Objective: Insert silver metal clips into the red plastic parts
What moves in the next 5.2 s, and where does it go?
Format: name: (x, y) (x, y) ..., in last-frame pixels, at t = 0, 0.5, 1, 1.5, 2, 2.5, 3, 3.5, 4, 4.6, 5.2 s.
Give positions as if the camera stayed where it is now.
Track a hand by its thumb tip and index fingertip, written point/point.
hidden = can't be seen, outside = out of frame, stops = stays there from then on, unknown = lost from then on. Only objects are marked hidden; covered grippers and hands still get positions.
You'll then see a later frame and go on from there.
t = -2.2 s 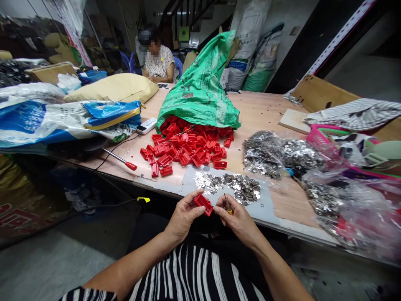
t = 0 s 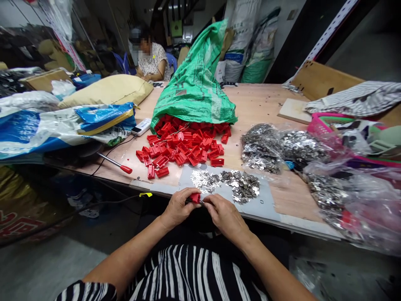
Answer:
red plastic part: (195, 198) (198, 206) (200, 210) hidden hidden hidden hidden hidden hidden hidden hidden
left hand: (201, 205)/(202, 193) (196, 198)/(196, 202) (196, 202)/(198, 204) (191, 211)/(191, 206) (190, 218)/(195, 210) (191, 215)/(191, 209) (185, 224)/(190, 225) (185, 227)/(195, 221) (188, 226)/(194, 220) (186, 227)/(192, 217) (191, 224)/(192, 223)
right hand: (207, 204)/(202, 204) (210, 210)/(202, 195) (208, 206)/(200, 204) (215, 225)/(212, 229) (218, 229)/(212, 216) (218, 223)/(216, 220) (230, 238)/(229, 237) (225, 233)/(226, 237) (226, 221)/(225, 223) (230, 219)/(230, 223) (215, 230)/(217, 232)

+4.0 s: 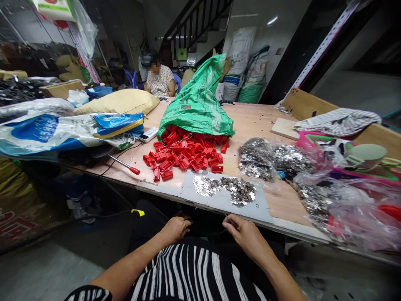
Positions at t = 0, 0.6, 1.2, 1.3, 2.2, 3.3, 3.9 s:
red plastic part: (167, 176) (167, 176) (167, 176) (167, 176) (167, 176) (167, 175) (181, 193)
left hand: (188, 231)/(194, 225) (186, 232)/(192, 223) (191, 230)/(191, 230) (187, 230)/(189, 231) (191, 236)/(190, 229) (165, 179)/(165, 175) (182, 193)/(179, 198)
right hand: (225, 222)/(224, 225) (229, 220)/(228, 225) (214, 235)/(216, 238) (213, 236)/(215, 239) (214, 239)/(216, 242) (218, 236)/(214, 234) (228, 189)/(223, 182)

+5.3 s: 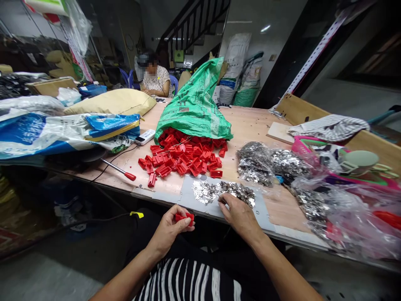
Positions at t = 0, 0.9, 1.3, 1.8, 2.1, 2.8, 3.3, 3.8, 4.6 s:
red plastic part: (185, 220) (186, 213) (188, 212) (193, 216) (198, 220) (200, 224) (201, 224) (207, 222) (205, 231)
small yellow-handled screwdriver: hidden hidden hidden hidden hidden hidden (218, 214) (223, 215) (221, 227)
left hand: (190, 217)/(185, 219) (191, 218)/(183, 205) (193, 218)/(187, 203) (190, 209)/(198, 202) (195, 211)/(204, 211) (198, 215)/(205, 211) (200, 214)/(205, 213) (207, 217)/(211, 212) (209, 238)/(210, 224)
right hand: (223, 202)/(220, 203) (219, 207)/(219, 206) (221, 203)/(219, 203) (212, 205)/(211, 206) (209, 211)/(205, 213) (210, 217)/(203, 219) (208, 217)/(211, 219) (213, 217)/(219, 219) (211, 229)/(210, 225)

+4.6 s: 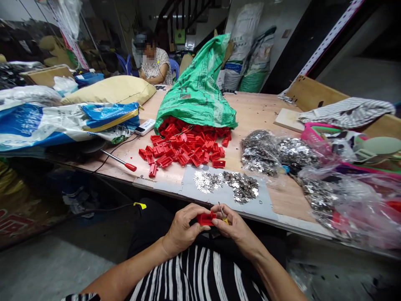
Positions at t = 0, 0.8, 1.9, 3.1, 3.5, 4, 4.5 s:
red plastic part: (207, 219) (197, 203) (197, 206) (197, 200) (194, 191) (195, 191) (195, 194)
small yellow-handled screwdriver: (224, 217) hidden hidden (217, 200) hidden hidden hidden
silver metal clip: hidden hidden hidden (212, 198) (202, 194) stops
left hand: (211, 227)/(212, 214) (199, 208)/(198, 197) (200, 211)/(200, 196) (202, 206)/(198, 192) (197, 197)/(202, 183) (198, 197)/(203, 185) (199, 200)/(200, 190)
right hand: (213, 218)/(213, 214) (219, 189)/(218, 187) (220, 188)/(220, 190) (218, 201)/(211, 199) (208, 198)/(204, 197) stops

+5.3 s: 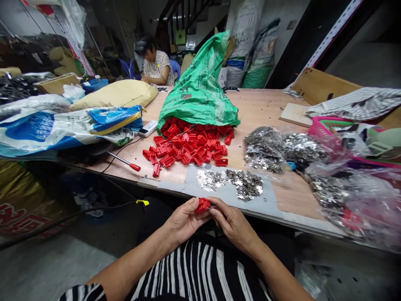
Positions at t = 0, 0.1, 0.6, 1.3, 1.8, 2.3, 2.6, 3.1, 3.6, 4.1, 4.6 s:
red plastic part: (156, 170) (156, 170) (156, 170) (156, 170) (156, 170) (156, 170) (157, 167) (179, 184) (192, 195) (196, 199) (199, 204)
left hand: (200, 200)/(203, 201) (202, 202)/(204, 203) (202, 201)/(204, 202) (199, 207)/(195, 206) (195, 208)/(194, 207) (171, 185)/(172, 180) (164, 175)/(162, 166) (178, 183)/(174, 173) (199, 201)/(192, 189) (198, 197)/(198, 188) (196, 197)/(207, 195)
right hand: (213, 208)/(205, 200) (215, 205)/(207, 203) (213, 208)/(206, 203) (229, 184)/(226, 179) (223, 172)/(222, 173) (227, 183)/(225, 182) (225, 187)/(220, 184) (221, 187)/(222, 189) (210, 197)/(209, 199) (211, 197)/(208, 198) (213, 199)/(209, 203)

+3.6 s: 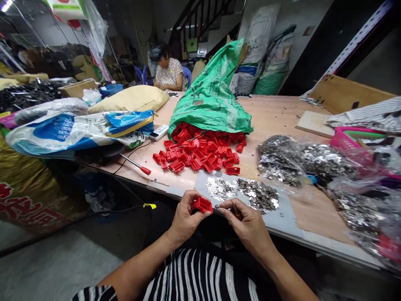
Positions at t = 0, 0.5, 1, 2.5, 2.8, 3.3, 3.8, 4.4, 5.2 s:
red plastic part: (203, 205) (207, 209) (210, 215) (213, 223) (213, 224) (220, 218) (218, 223) (214, 220) (208, 211)
small yellow-handled screwdriver: hidden hidden hidden (231, 215) (233, 218) (239, 217) (238, 222) (240, 220) (238, 214)
left hand: (211, 212)/(202, 198) (209, 207)/(209, 197) (207, 207)/(218, 205) (213, 211)/(215, 212) (215, 213)/(217, 215) (220, 215)/(223, 211) (225, 231)/(225, 217) (216, 225)/(217, 215) (211, 215)/(210, 206)
right hand: (221, 208)/(221, 210) (223, 208)/(220, 209) (226, 210)/(221, 215) (219, 214)/(223, 218) (219, 218)/(225, 220) (224, 215)/(232, 219) (226, 221)/(225, 217) (228, 218)/(224, 212) (240, 194)/(239, 194)

